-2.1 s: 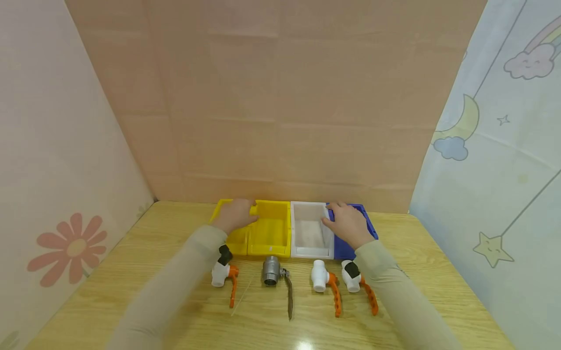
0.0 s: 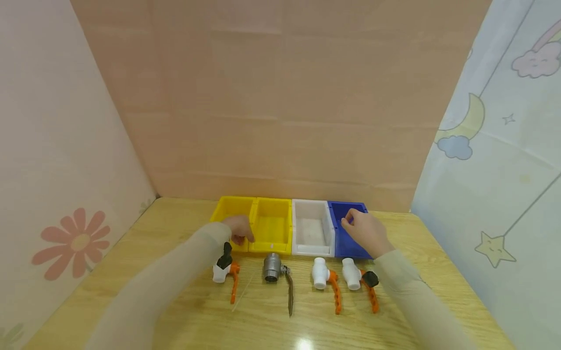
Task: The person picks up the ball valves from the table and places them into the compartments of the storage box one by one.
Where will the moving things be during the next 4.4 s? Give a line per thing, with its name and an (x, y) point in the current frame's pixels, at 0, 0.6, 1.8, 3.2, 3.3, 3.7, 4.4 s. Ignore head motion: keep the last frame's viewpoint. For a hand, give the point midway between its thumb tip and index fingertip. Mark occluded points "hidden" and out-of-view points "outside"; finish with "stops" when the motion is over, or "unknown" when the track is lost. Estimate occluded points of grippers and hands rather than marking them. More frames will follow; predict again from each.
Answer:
white ball valve with orange handle: (354, 277) (354, 277) (359, 276) (361, 276) (363, 272) (369, 248) (363, 189)
right hand: (351, 225) (367, 255) (359, 276) (363, 279) (365, 275) (370, 252) (361, 191)

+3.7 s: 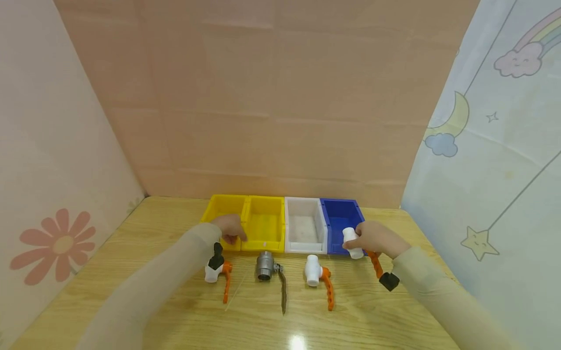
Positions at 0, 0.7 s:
white ball valve with orange handle: (356, 246) (351, 187)
right hand: (357, 250) (349, 190)

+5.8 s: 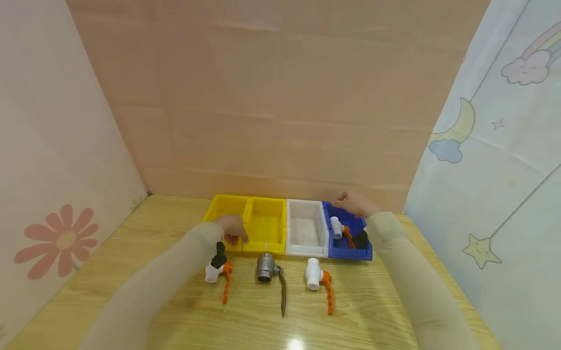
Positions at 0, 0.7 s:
right hand: (340, 206) (327, 222)

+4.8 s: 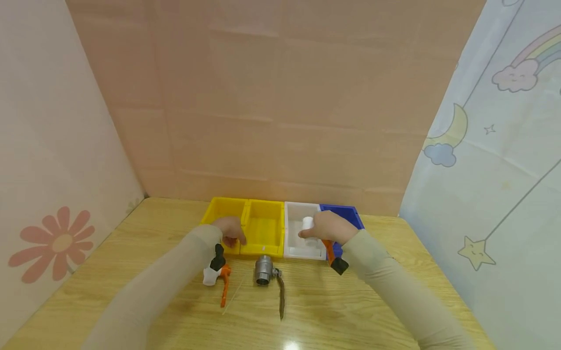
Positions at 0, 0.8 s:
white ball valve with orange handle: (310, 230) (301, 200)
right hand: (313, 241) (300, 207)

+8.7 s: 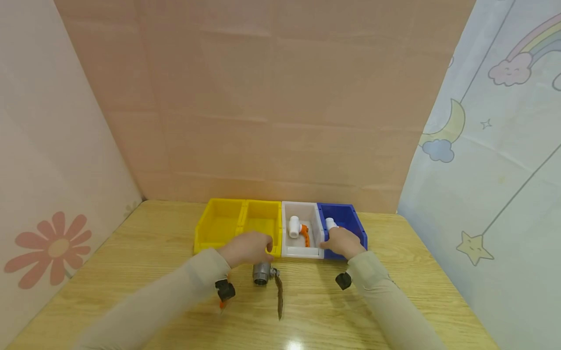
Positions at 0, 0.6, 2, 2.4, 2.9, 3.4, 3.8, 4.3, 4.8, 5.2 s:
metal ball valve with brown handle: (264, 272) (264, 273) (261, 274) (258, 250) (258, 208) (264, 198) (264, 202) (262, 210) (264, 214) (264, 216)
left hand: (274, 261) (272, 273) (274, 281) (271, 256) (271, 211) (275, 200) (274, 203) (272, 209) (273, 211) (271, 214)

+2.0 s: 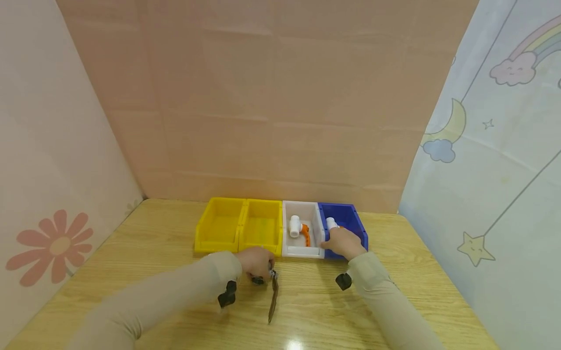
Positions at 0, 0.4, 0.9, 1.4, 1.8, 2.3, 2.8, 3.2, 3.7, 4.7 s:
metal ball valve with brown handle: (261, 273) (258, 249) (258, 207) (264, 197) (264, 202) (262, 210) (265, 213) (264, 216) (264, 220) (265, 224)
left hand: (274, 280) (271, 256) (271, 211) (275, 199) (275, 203) (272, 209) (274, 211) (272, 214) (271, 217) (271, 222)

